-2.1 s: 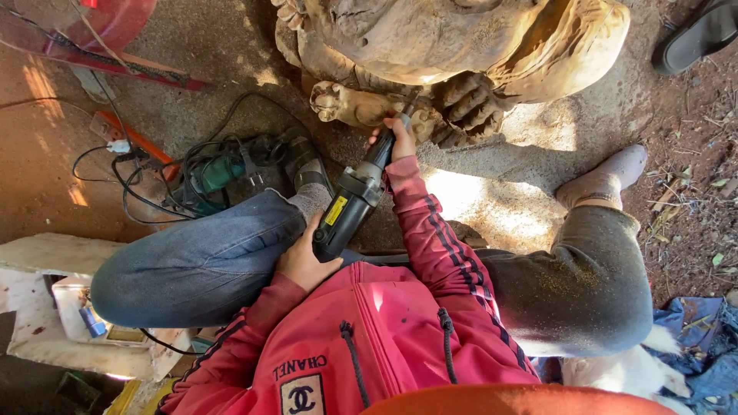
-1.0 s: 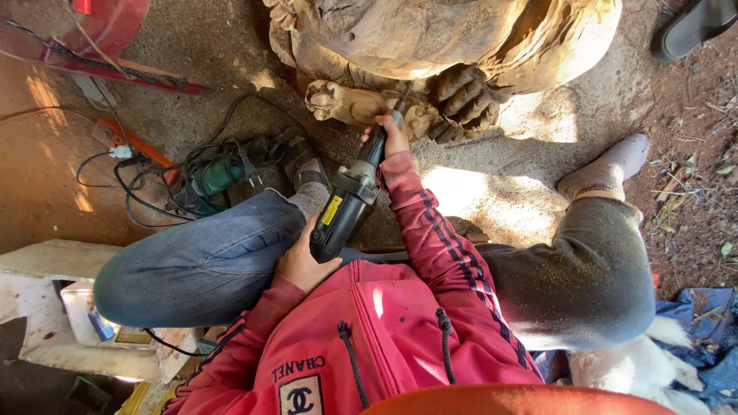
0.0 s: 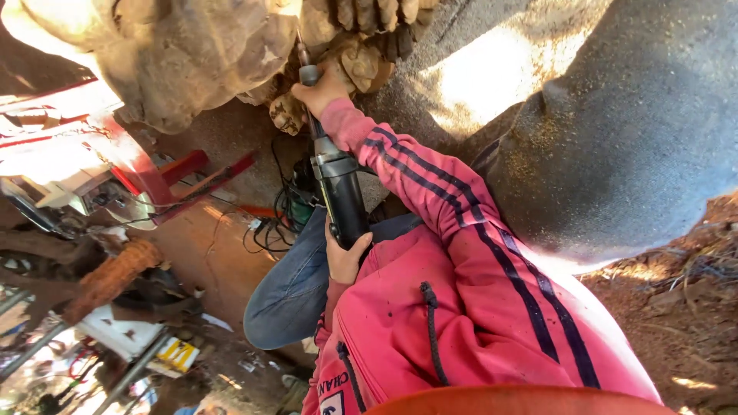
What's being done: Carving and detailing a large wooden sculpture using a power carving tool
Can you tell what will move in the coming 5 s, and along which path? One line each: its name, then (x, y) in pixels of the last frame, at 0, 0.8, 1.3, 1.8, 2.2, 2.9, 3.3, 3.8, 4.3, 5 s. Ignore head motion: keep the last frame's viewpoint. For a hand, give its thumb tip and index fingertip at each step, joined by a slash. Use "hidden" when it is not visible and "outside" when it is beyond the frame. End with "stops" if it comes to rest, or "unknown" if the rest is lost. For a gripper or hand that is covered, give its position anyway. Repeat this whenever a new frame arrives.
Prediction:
black and grey electric die grinder: (333, 164) (323, 149) (323, 141) (331, 140) (335, 136) (339, 134) stops
left hand: (369, 237)/(335, 210) (359, 224)/(327, 197) (361, 217)/(329, 187) (357, 209)/(323, 180) (358, 206)/(322, 175) (364, 201)/(327, 173) (372, 202)/(333, 176) (379, 204)/(340, 179) (379, 209)/(342, 183) (368, 205)/(329, 177)
right hand: (297, 89)/(311, 74) (291, 76)/(312, 63) (290, 60)/(315, 40) (308, 58)/(321, 49) (320, 52)/(325, 44) (323, 50)/(327, 43) (323, 52)/(327, 43) (320, 56)/(325, 45) (317, 63)/(321, 53) (324, 54)/(327, 50)

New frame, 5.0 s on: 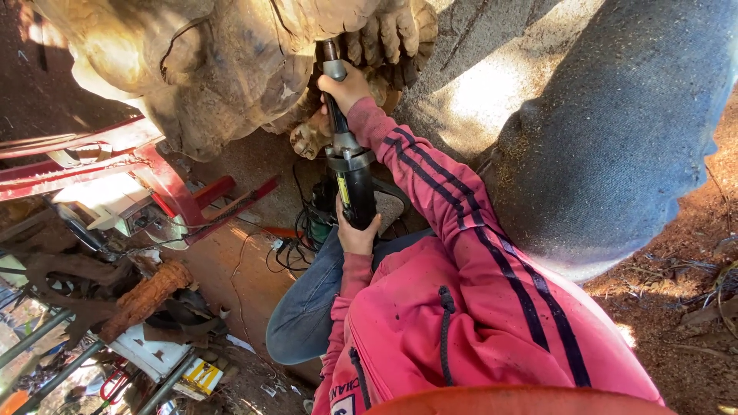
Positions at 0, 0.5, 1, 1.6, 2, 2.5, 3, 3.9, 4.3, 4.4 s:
black and grey electric die grinder: (348, 156) (353, 150) (353, 157) (370, 158) (370, 164) (369, 165) (378, 166) stops
left hand: (379, 218)/(340, 194) (388, 211)/(348, 188) (393, 218)/(353, 197) (404, 226)/(364, 202) (402, 233)/(362, 204) (396, 239)/(362, 206) (404, 238)/(368, 208) (419, 236)/(380, 211) stops
right hand: (321, 83)/(325, 78) (325, 79)/(327, 70) (319, 86)/(322, 74) (338, 88)/(340, 82) (337, 93)/(340, 87) (336, 92)/(349, 87) (351, 92)/(356, 81) (343, 98)/(353, 89) stops

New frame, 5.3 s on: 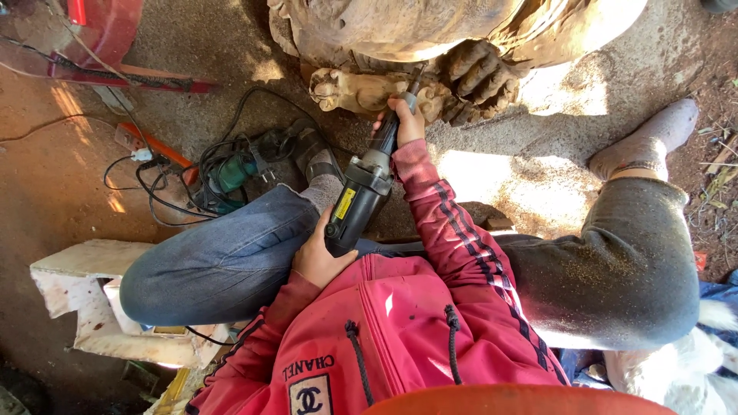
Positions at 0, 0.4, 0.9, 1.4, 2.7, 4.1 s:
left hand: (357, 253)/(332, 206) (359, 254)/(337, 206) (357, 251)/(332, 202) (360, 249)/(335, 200) (363, 249)/(338, 199) (357, 270)/(319, 216)
right hand: (392, 99)/(395, 97) (398, 102)/(402, 102) (393, 96)/(400, 96) (396, 95)/(401, 94) (401, 92)/(400, 86) (371, 110)/(374, 113)

